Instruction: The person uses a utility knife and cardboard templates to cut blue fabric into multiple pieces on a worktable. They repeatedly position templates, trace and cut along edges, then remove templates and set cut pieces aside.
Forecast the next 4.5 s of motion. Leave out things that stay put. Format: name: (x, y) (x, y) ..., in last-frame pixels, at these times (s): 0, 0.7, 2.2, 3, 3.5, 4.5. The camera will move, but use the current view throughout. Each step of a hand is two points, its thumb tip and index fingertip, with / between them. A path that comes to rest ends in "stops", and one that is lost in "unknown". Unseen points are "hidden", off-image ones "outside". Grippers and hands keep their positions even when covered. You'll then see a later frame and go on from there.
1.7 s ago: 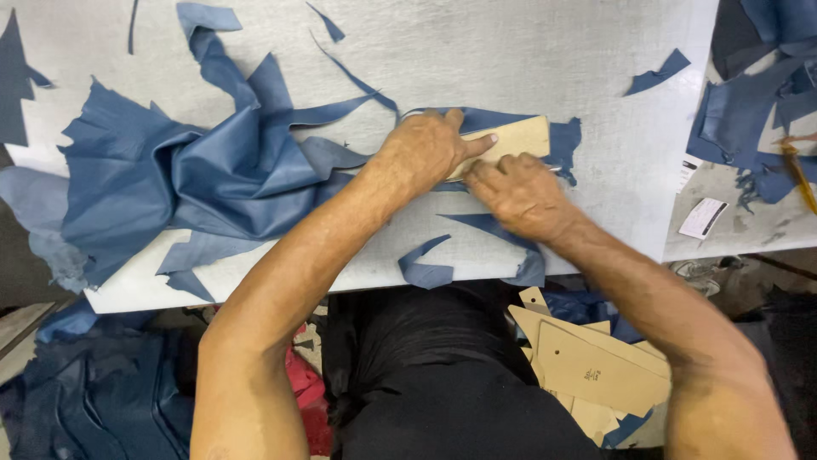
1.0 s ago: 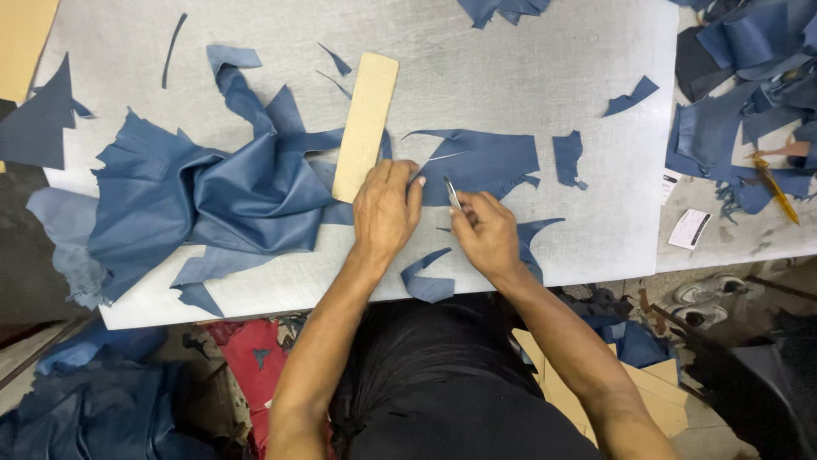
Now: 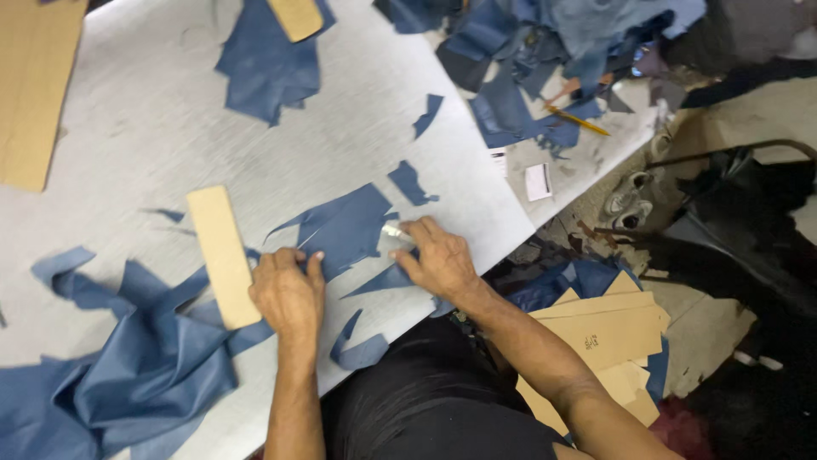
metal utility knife: (398, 235) (546, 51) outside outside (342, 79) (637, 95)
rectangular blue leather piece: (342, 227) (443, 196) (346, 119) (327, 126) (330, 125) (217, 24)
left hand: (320, 259)/(301, 261) (388, 208)/(379, 202) (302, 156)/(283, 134) (302, 161)/(281, 135) (290, 149)/(293, 136) (175, 78)/(129, 49)
right hand: (397, 260)/(403, 240) (555, 61)/(560, 29) outside outside (321, 94)/(308, 69) (637, 100)/(663, 64)

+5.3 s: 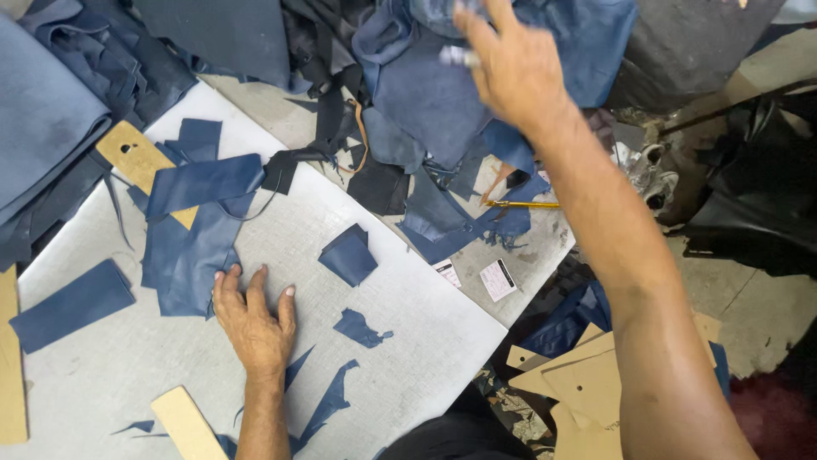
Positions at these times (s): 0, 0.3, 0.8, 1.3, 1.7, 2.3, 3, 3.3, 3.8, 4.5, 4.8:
metal utility knife: (465, 177) (463, 184) (458, 193) (481, 306) outside (472, 350) (418, 419) (364, 440) (497, 237) (441, 386) (373, 445)
small rectangular cardboard template: (189, 427) (189, 427) (189, 427) (231, 409) (240, 434) (240, 434) (240, 434) (256, 433) (250, 441) (378, 447) (381, 449)
long blue leather strip: hidden hidden hidden (445, 256) (412, 319) outside (383, 450) outside (398, 444) (393, 394) (397, 378)
pale blue leather sheet: (525, 42) (546, 45) (546, 45) (546, 45) (546, 45) hidden hidden hidden hidden hidden hidden
left hand: (291, 290)/(264, 272) (290, 292)/(261, 275) (280, 285)/(256, 266) (226, 423)/(205, 416) (398, 403)/(396, 374) outside outside outside outside outside outside/(392, 454)

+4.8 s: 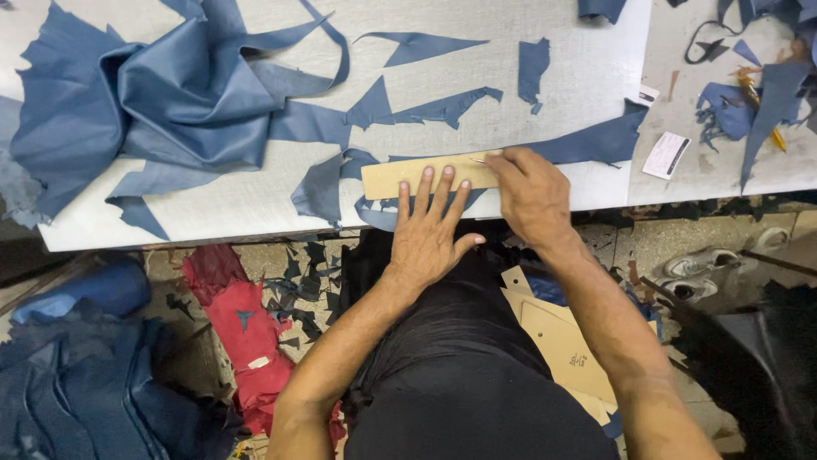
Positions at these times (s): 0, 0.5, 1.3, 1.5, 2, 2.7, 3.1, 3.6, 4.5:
metal utility knife: (492, 160) (551, 154) (511, 206) (435, 188) (531, 175) (430, 163) (420, 216) (511, 166) outside
small rectangular cardboard template: (431, 175) (434, 176) (443, 173) (456, 170) (459, 168) (320, 72) stops
long blue leather strip: (574, 144) (527, 166) (447, 203) (422, 212) (462, 195) (473, 162) (461, 162) (465, 166) outside
left hand: (483, 243)/(464, 186) (483, 245)/(469, 185) (438, 175)/(468, 161) (436, 167)/(474, 149) (430, 163)/(486, 150) (415, 149)/(411, 141) (404, 144)/(405, 138) (438, 167)/(437, 122) outside
right hand: (498, 173)/(489, 158) (560, 164)/(542, 148) (517, 219)/(512, 205) (453, 203)/(439, 188) (539, 190)/(521, 167) (427, 177)/(433, 164) (424, 216)/(427, 210) (495, 153)/(508, 148) outside

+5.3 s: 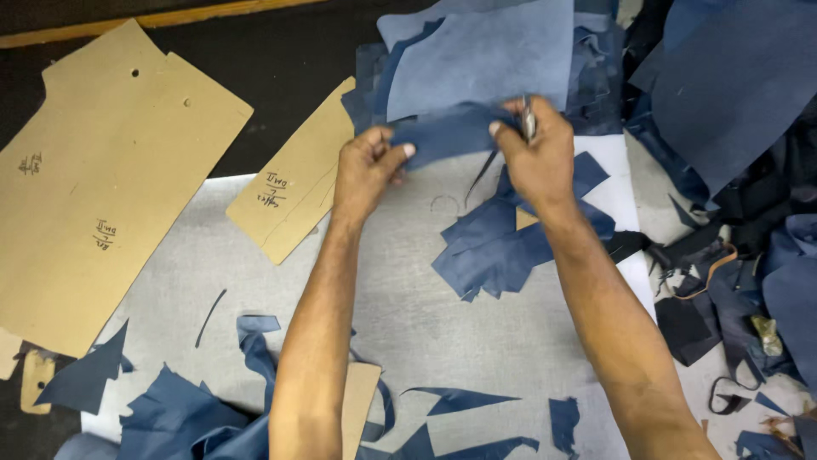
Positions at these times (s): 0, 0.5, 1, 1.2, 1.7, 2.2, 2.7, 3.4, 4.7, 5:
metal utility knife: (527, 120) (710, 350) outside outside outside outside (401, 413) outside outside outside
small rectangular cardboard template: (359, 409) (362, 434) (345, 353) (408, 341) (299, 349) (130, 361) (75, 414) stops
large blue leather hide: (198, 422) (198, 422) (198, 422) (198, 422) (198, 422) (303, 394) (366, 379) outside (359, 348) (357, 350)
rectangular blue leather piece: (449, 133) (490, 129) stops
long blue leather strip: (449, 138) (490, 129) stops
left hand: (409, 150)/(405, 140) (377, 380)/(362, 374) (367, 413)/(357, 392) (412, 410)/(411, 386) outside (107, 458)/(108, 432) (228, 446)/(199, 438) outside outside outside
right hand: (493, 128)/(505, 112) (687, 349)/(696, 344) outside outside outside outside (394, 436)/(408, 423) outside outside outside

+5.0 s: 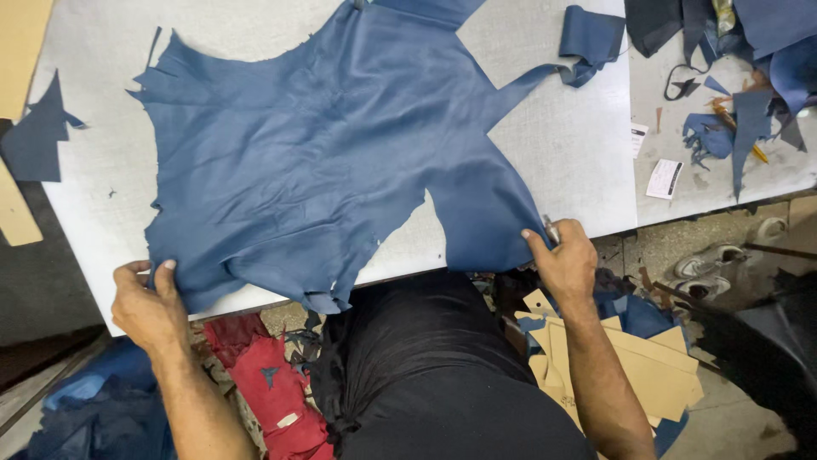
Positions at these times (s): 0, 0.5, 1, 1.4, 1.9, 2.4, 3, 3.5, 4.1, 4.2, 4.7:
metal utility knife: (551, 231) (614, 218) (598, 231) (549, 238) (466, 250) (660, 260) (540, 202) (539, 218) (564, 235) (565, 221) (592, 112)
large blue leather hide: (332, 160) (350, 191) (390, 203) (393, 227) (266, 294) (362, 171) (375, 178) (366, 187) (355, 190) (346, 187) (374, 181)
left hand: (170, 262)/(148, 269) (230, 342)/(212, 343) (319, 206)/(300, 206) (326, 220)/(325, 196) (82, 337)/(75, 318) (364, 158)/(336, 83) (212, 257)/(177, 254) (215, 283)/(186, 284) (461, 179)/(422, 131) (524, 198)/(504, 140) (310, 186)/(264, 150)
right hand: (532, 233)/(553, 232) (589, 231)/(607, 212) (589, 231)/(601, 216) (625, 224)/(621, 215) (505, 218)/(500, 204) (669, 273)/(666, 266) (538, 202)/(564, 194) (536, 222)/(552, 227) (536, 237)/(546, 238) (547, 225)/(557, 220) (496, 146)/(508, 115)

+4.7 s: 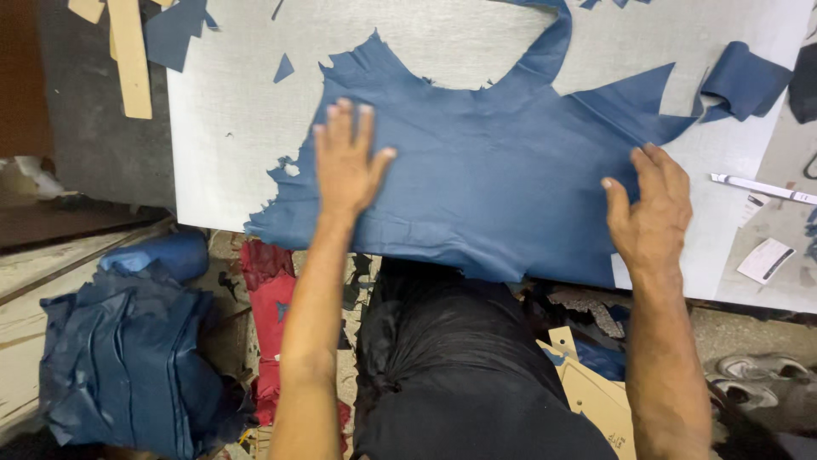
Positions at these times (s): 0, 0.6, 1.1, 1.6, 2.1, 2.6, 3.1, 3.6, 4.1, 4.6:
large blue leather hide: (466, 172) (443, 179) (441, 186) (447, 185) (435, 172) (442, 173) (432, 170) (414, 138) stops
left hand: (413, 155)/(386, 105) (350, 97)/(338, 99) (336, 110)/(344, 103) (393, 158)/(366, 107) (526, 197)/(524, 139) (595, 204)/(602, 139) (618, 208)/(635, 144) outside outside outside
right hand: (613, 185)/(640, 160) (550, 70)/(562, 67) (537, 86)/(554, 73) (516, 185)/(549, 130) (631, 176)/(644, 181) (667, 208)/(691, 198) (734, 219)/(734, 222) (676, 285)/(681, 288) (629, 321)/(639, 320) (621, 300)/(626, 299)

